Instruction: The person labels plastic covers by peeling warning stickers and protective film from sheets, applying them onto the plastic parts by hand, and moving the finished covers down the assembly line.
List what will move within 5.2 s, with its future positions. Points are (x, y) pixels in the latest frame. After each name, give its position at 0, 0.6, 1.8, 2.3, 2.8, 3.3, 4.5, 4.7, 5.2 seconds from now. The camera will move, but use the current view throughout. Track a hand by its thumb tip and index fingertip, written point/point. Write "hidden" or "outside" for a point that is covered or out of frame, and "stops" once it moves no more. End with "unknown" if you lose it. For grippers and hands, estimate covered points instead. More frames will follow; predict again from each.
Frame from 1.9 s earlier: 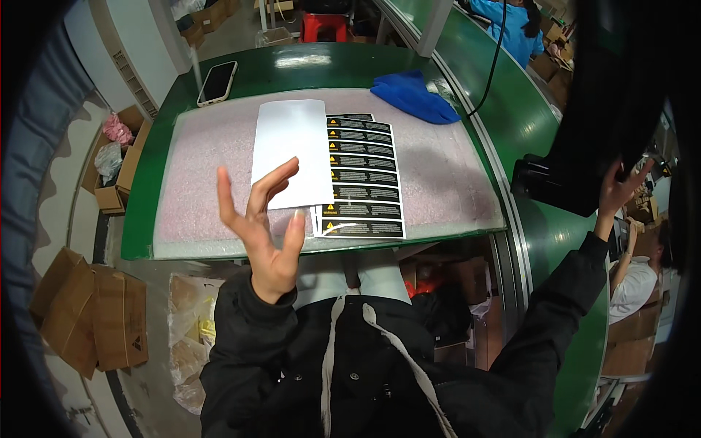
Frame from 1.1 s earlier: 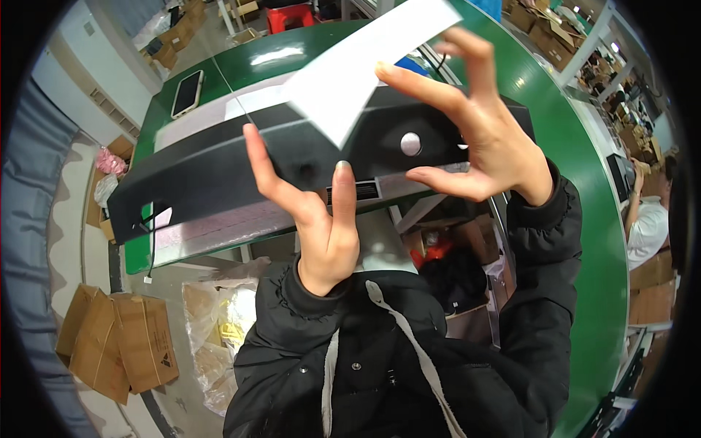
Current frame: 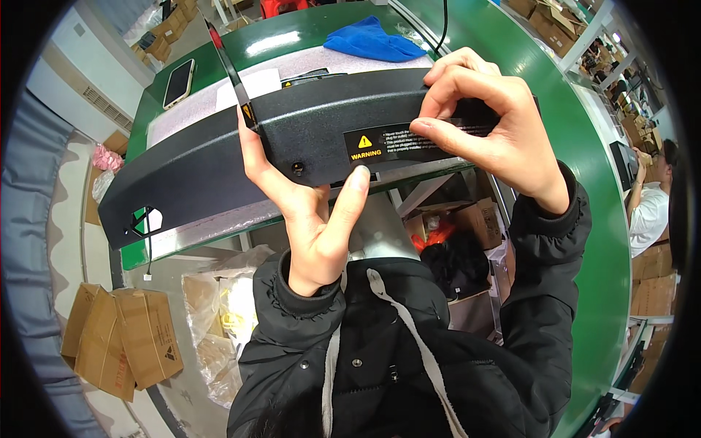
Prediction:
long black plastic cover: (307, 136) (309, 124) (358, 115) (367, 109) (446, 108) (556, 100) (586, 86) stops
black warning sticker: (411, 141) (417, 137) (416, 134) (422, 129) (416, 139) hidden hidden hidden hidden
black warning sticker: (231, 74) (249, 62) (248, 59) (224, 82) (218, 119) (516, 81) (313, 54) (345, 44) (325, 64)
left hand: (359, 177)/(238, 119) (351, 154)/(251, 106) (334, 154)/(236, 111) (318, 163)/(237, 124) (328, 156)/(246, 137) (528, 255)/(520, 128) (292, 119)/(293, 73) (327, 81)/(330, 57) (302, 78)/(311, 68)
right hand: (423, 127)/(435, 120) (448, 134)/(444, 119) (445, 126)/(470, 113) (335, 212)/(332, 138) (563, 143)/(523, 98) (573, 266)/(558, 243) (533, 50)/(542, 52) (388, 28)/(386, 14) (349, 58)/(352, 49)

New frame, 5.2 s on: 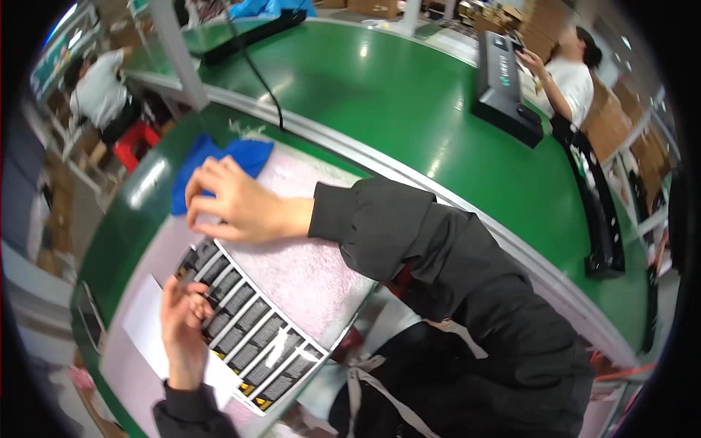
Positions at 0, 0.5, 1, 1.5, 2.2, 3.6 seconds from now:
left hand: (181, 296)/(180, 269) (185, 304)/(176, 266) (180, 302)/(159, 264) (176, 302)/(160, 262) (176, 303)/(171, 261) (177, 303)/(182, 264)
right hand: (205, 234)/(200, 225) (211, 239)/(211, 230) (212, 241)/(212, 234) (212, 234)/(212, 228) (216, 233)/(217, 227) (218, 234)/(219, 231)

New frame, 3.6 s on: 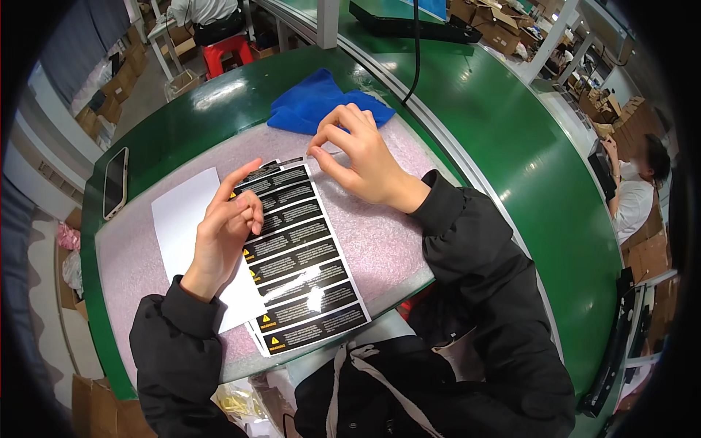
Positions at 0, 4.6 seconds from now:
left hand: (243, 196)/(262, 164) (253, 204)/(274, 184)

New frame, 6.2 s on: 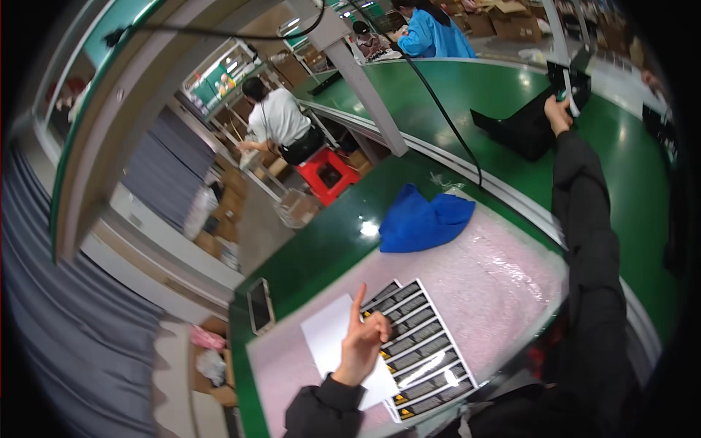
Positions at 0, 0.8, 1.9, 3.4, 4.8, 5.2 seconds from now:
long black plastic cover: (530, 124) (594, 132) (339, 423) (374, 408) (409, 419) (421, 423)
black warning sticker: (574, 82) hidden (375, 356) (455, 362) (466, 361) (465, 363)
left hand: (375, 322)/(363, 285) (382, 320)/(383, 297) (346, 383)/(334, 368) (363, 412)/(403, 388) (381, 413)/(406, 388) (373, 413)/(404, 389)
right hand: (552, 94)/(570, 98) (616, 91)/(625, 55) (465, 327)/(416, 333) (470, 343)/(493, 328) (488, 354)/(478, 293) (492, 359)/(484, 295)

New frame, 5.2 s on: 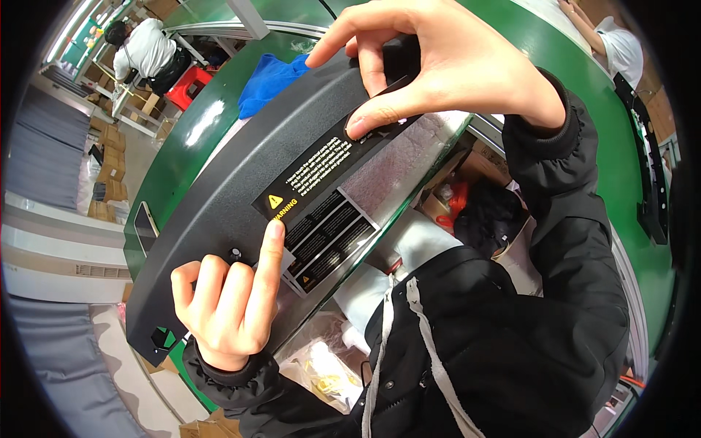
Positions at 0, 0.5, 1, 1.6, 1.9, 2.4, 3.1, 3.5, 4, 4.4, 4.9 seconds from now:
long black plastic cover: (252, 181) (254, 182) (256, 174) (243, 181) (255, 179) (261, 201) (246, 271) (294, 177) (529, 50) (527, 47) (513, 48)
black warning sticker: (334, 153) (335, 155) (342, 144) (339, 139) (346, 144) (359, 154) hidden hidden hidden hidden hidden
sheet of warning stickers: (325, 232) (325, 232) (325, 232) (325, 232) (325, 232) hidden hidden hidden (302, 197) (293, 193) (281, 184)
black warning sticker: hidden hidden hidden hidden hidden hidden hidden hidden (248, 167) (237, 167) (233, 156)
black warning sticker: hidden hidden hidden hidden hidden hidden hidden hidden (260, 174) (248, 172) (245, 160)
left hand: (257, 278)/(272, 220) (248, 269)/(271, 223) (257, 278)/(274, 221) (250, 269)/(267, 221) (253, 265)/(271, 212) (357, 274)/(367, 246) (383, 318)/(386, 281) (370, 303)/(370, 243) (320, 210)/(289, 178) (305, 195)/(255, 178) (294, 191)/(237, 178)
right hand: (363, 120)/(328, 57) (363, 123)/(335, 60) (387, 115)/(372, 75) (436, 129)/(396, 69) (356, 195)/(297, 195) (463, 120)/(430, 62) (469, 90)/(442, 109) (497, 101)/(511, 121) (592, 88)/(580, 95) (559, 40)/(567, 55) outside/(497, 7)

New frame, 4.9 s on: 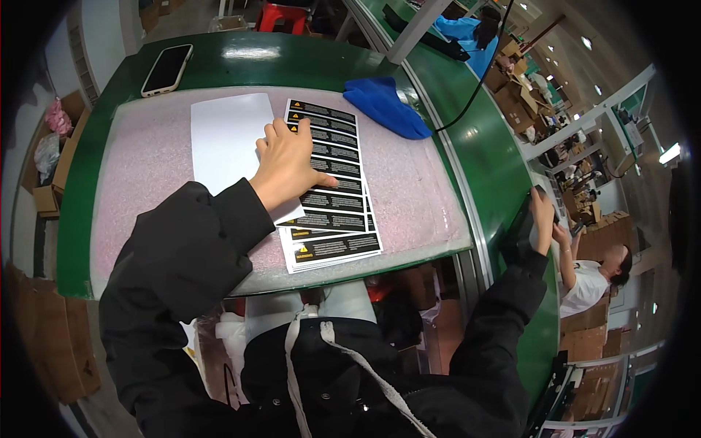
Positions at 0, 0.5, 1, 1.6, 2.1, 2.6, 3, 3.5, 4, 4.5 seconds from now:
long black plastic cover: (524, 232) (559, 227) hidden hidden hidden hidden hidden hidden hidden hidden
sheet of warning stickers: (326, 168) (322, 170) (326, 164) (359, 159) (356, 166) (360, 184) (359, 192) (353, 168) (328, 191) (328, 191)
black warning sticker: (322, 111) (328, 113) (348, 102) (361, 71) (353, 78) (343, 89) (348, 93) (370, 65) (446, 44) (343, 81)
black warning sticker: (325, 124) (327, 124) (341, 119) (352, 92) hidden hidden hidden (378, 94) (447, 58) (345, 99)
left hand: (333, 183)/(300, 126) (312, 172)/(291, 120) (314, 136)/(290, 108) (327, 92)/(331, 98) (328, 87)/(336, 106) (342, 102)/(343, 134) (347, 111)/(346, 141) (310, 92)/(312, 114) (278, 113)/(269, 116) (317, 87)/(319, 104)
right hand: (532, 191)/(533, 201) (354, 136)/(362, 117) (367, 122)/(366, 105) (373, 92)/(382, 78) (346, 107)/(340, 99) (361, 108)/(354, 109) (358, 106)/(360, 116) (391, 67)/(388, 68) (481, 54)/(478, 51) (365, 83)/(367, 72)

